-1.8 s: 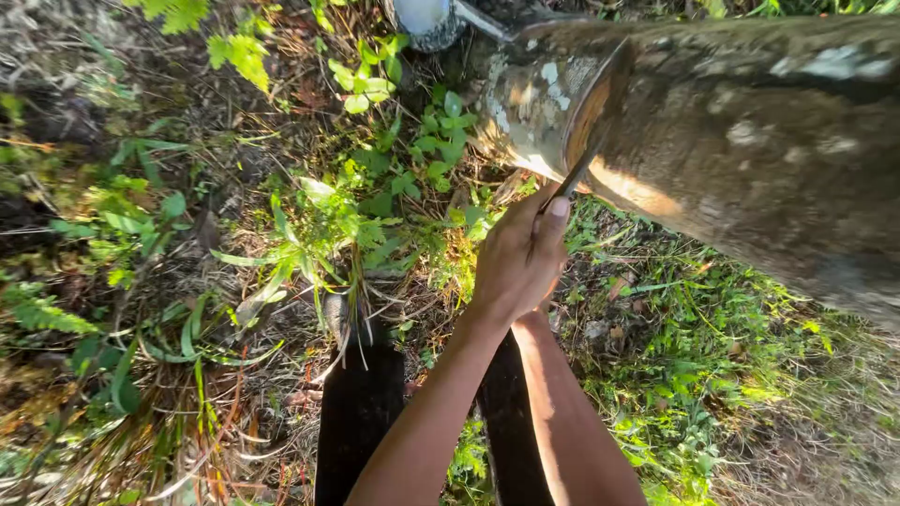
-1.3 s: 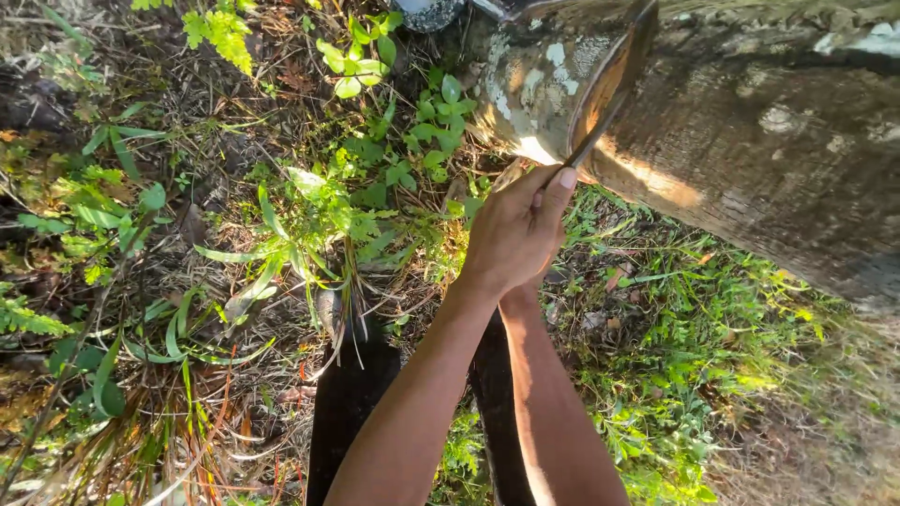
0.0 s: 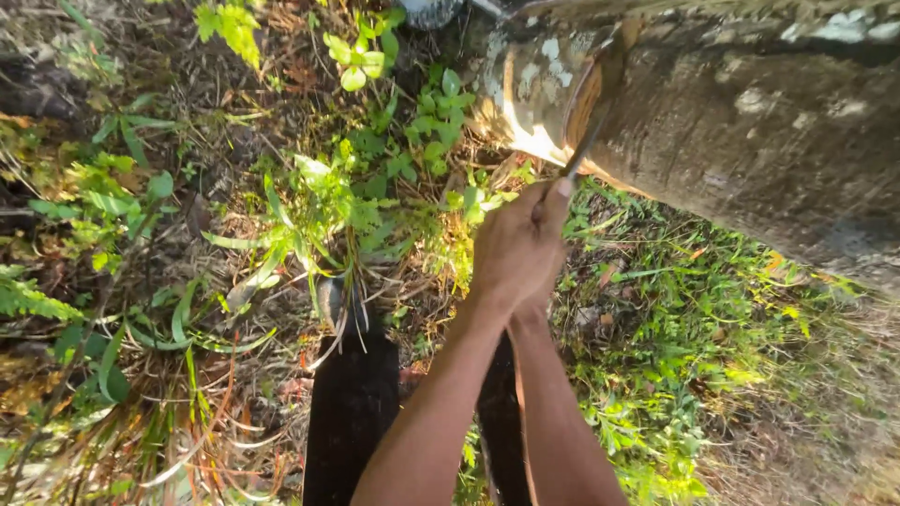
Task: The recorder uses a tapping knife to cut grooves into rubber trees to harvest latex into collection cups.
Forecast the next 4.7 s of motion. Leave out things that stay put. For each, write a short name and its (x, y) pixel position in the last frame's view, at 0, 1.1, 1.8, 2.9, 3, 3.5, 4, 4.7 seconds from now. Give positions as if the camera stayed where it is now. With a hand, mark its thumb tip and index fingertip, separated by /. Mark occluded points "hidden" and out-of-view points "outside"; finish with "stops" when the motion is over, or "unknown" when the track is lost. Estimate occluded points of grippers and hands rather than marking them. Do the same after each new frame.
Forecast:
curved tapping knife: (578, 155) (562, 186) (577, 197) (591, 203) (597, 210) (604, 199) (605, 196) (627, 187)
left hand: (562, 189)/(559, 200) (552, 223)/(548, 229) (566, 239)/(562, 237) (594, 253)/(588, 238) (596, 249)/(592, 239) (609, 250)/(604, 234) (613, 247)/(611, 228) (635, 247)/(633, 227)
right hand: (514, 219)/(508, 237) (517, 253)/(507, 258) (536, 260)/(533, 269) (579, 252)/(572, 259) (590, 255)/(574, 253) (611, 226)/(601, 249) (617, 229)/(618, 239) (641, 194)/(627, 210)

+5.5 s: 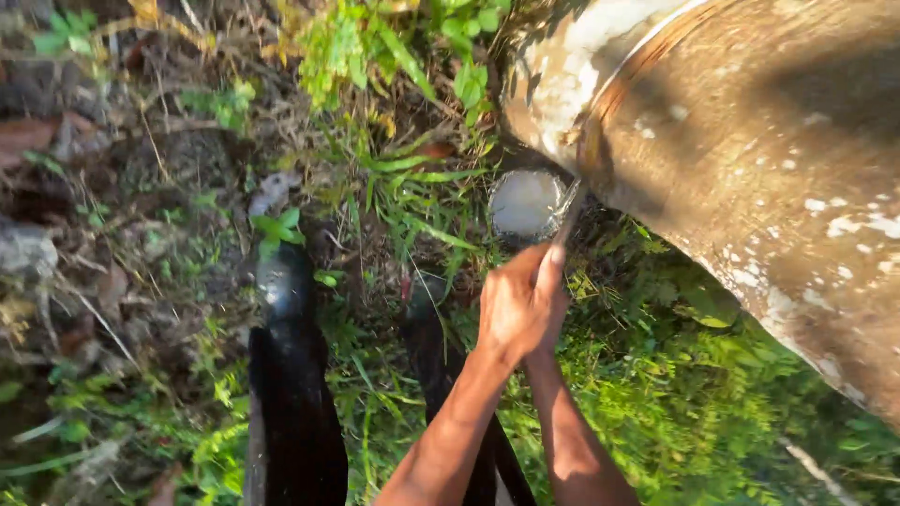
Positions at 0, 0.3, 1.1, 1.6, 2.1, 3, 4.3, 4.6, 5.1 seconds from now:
curved tapping knife: (570, 219) (574, 218) (591, 231) (594, 215) (593, 245) (600, 200) (610, 203) (610, 191) (625, 180)
left hand: (553, 249)/(553, 246) (561, 244)/(561, 239) (574, 283)/(575, 266) (578, 258)/(578, 245) (582, 284)/(588, 271) (590, 263)/(594, 251) (608, 258)/(609, 238) (606, 253)/(605, 234) (623, 245)/(619, 227)
right hand: (564, 257)/(563, 258) (563, 255)/(542, 247) (601, 250)/(597, 250) (597, 241)/(582, 260) (605, 240)/(591, 246) (619, 218)/(620, 229) (629, 216)/(624, 226) (628, 194)/(629, 214) (652, 182)/(646, 198)

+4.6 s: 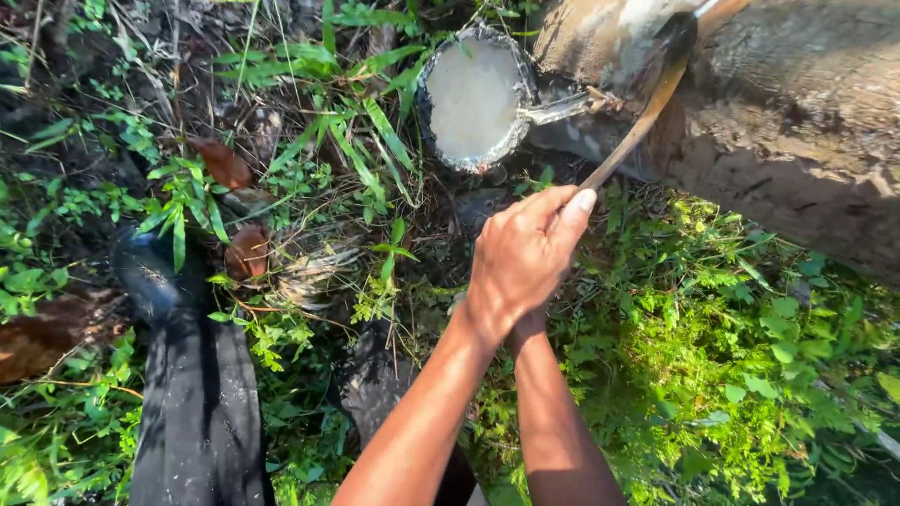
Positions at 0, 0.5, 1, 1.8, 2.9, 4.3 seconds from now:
curved tapping knife: (606, 169) (614, 181) (620, 186) (604, 198) (617, 282) (597, 325)
left hand: (584, 203)/(577, 196) (595, 222)/(586, 211) (606, 223)/(600, 209) (594, 240)/(593, 232) (597, 105)/(618, 77) (445, 141)/(405, 108)
right hand: (558, 228)/(548, 245) (581, 240)/(563, 250) (575, 237)/(562, 248) (565, 257)/(553, 274) (582, 321)/(555, 323) (563, 367)/(534, 389)

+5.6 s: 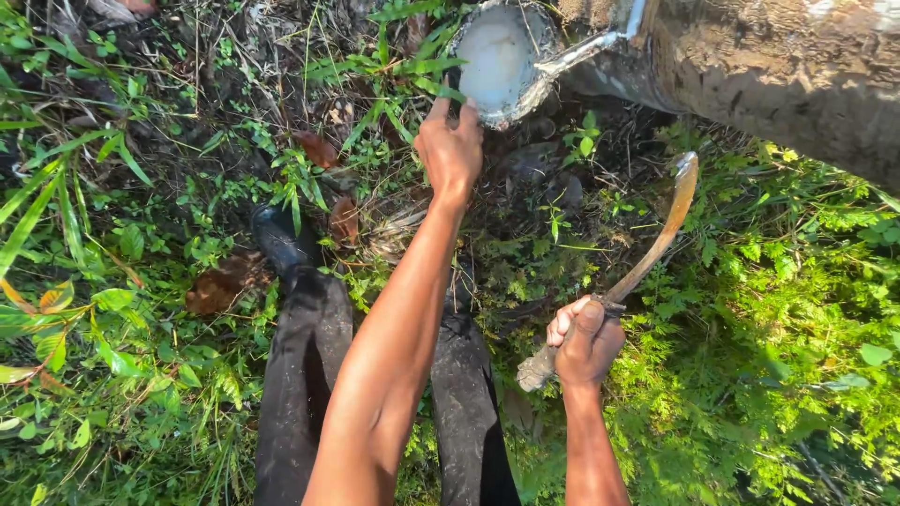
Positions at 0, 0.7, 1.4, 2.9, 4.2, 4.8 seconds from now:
curved tapping knife: (630, 280) (605, 264) (644, 268) (793, 220) (695, 119) (706, 109)
left hand: (469, 102)/(465, 101) (465, 101)/(442, 73) (439, 203)/(418, 171) (696, 329)/(667, 311) (686, 170)/(694, 143) (695, 179)/(700, 152)
right hand: (597, 309)/(572, 320) (577, 294)/(554, 306) (617, 307)/(592, 310) (802, 261)/(810, 250) (683, 162)/(668, 175) (698, 198)/(693, 198)

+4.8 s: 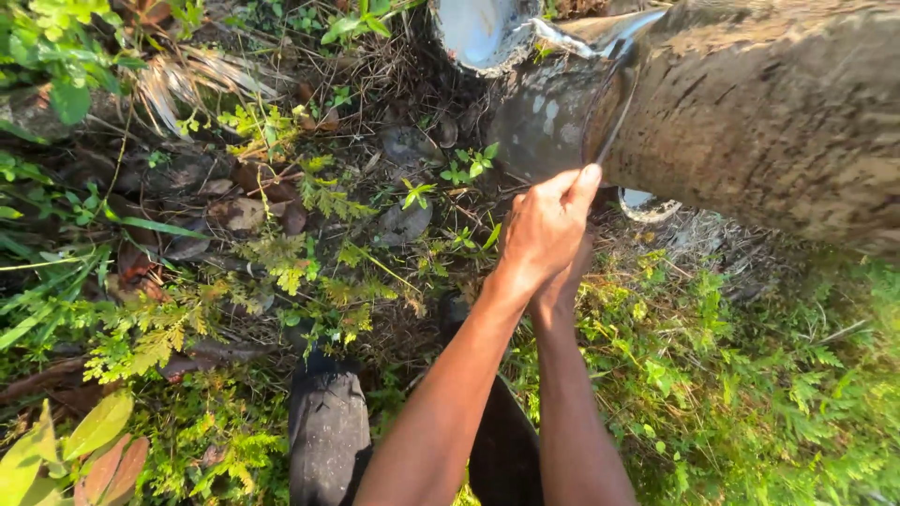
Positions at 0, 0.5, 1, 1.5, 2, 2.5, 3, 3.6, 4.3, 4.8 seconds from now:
curved tapping knife: (606, 146) (594, 161) (595, 170) (590, 194) (595, 207) (604, 208) (620, 187) (625, 185) (628, 171) (636, 153)
left hand: (592, 170)/(589, 172) (579, 184)/(578, 186) (582, 200)/(578, 206) (583, 227)/(581, 225) (594, 247)/(586, 234) (612, 250)/(622, 240) (638, 237)/(649, 232) (645, 243)/(638, 223) (657, 225)/(649, 199) (670, 207)/(680, 186)
right hand: (533, 250)/(525, 253) (547, 219)/(521, 230) (561, 224)/(528, 238) (545, 256)/(540, 268) (560, 269)/(566, 279) (581, 259)/(582, 262) (613, 250)/(614, 236) (633, 222)/(625, 226) (641, 197)/(642, 198) (660, 165)/(648, 169)

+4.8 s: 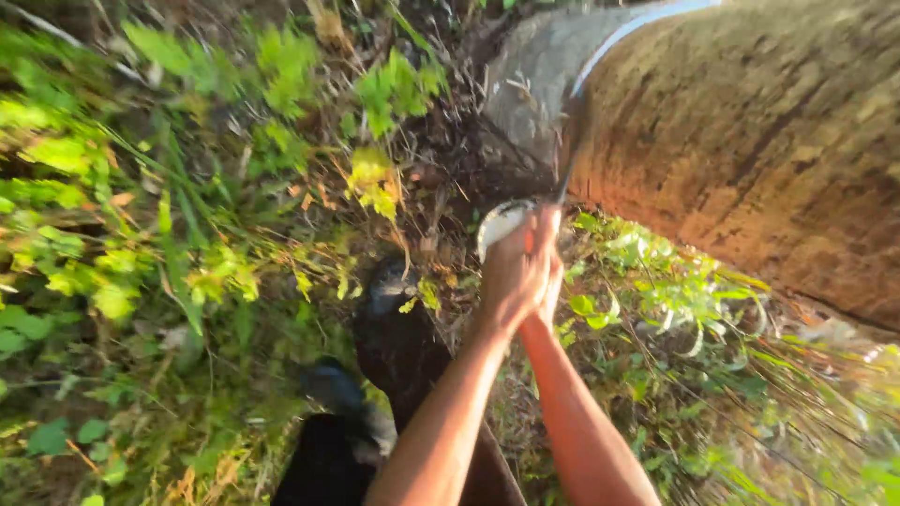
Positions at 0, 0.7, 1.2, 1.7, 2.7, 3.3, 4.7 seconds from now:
curved tapping knife: (561, 187) (574, 214) (570, 189) (579, 188) (573, 195) (579, 190) (597, 227)
left hand: (552, 217)/(557, 236) (569, 259)/(576, 260) (564, 242)/(560, 222) (576, 244)/(575, 225) (567, 246)/(566, 225) (576, 250)/(583, 239) (605, 279)/(611, 265)
right hand: (532, 245)/(517, 243) (554, 264)/(550, 259) (557, 242)/(562, 236) (559, 242)/(563, 239) (548, 241)/(544, 242) (584, 239)/(572, 238) (601, 276)/(604, 270)

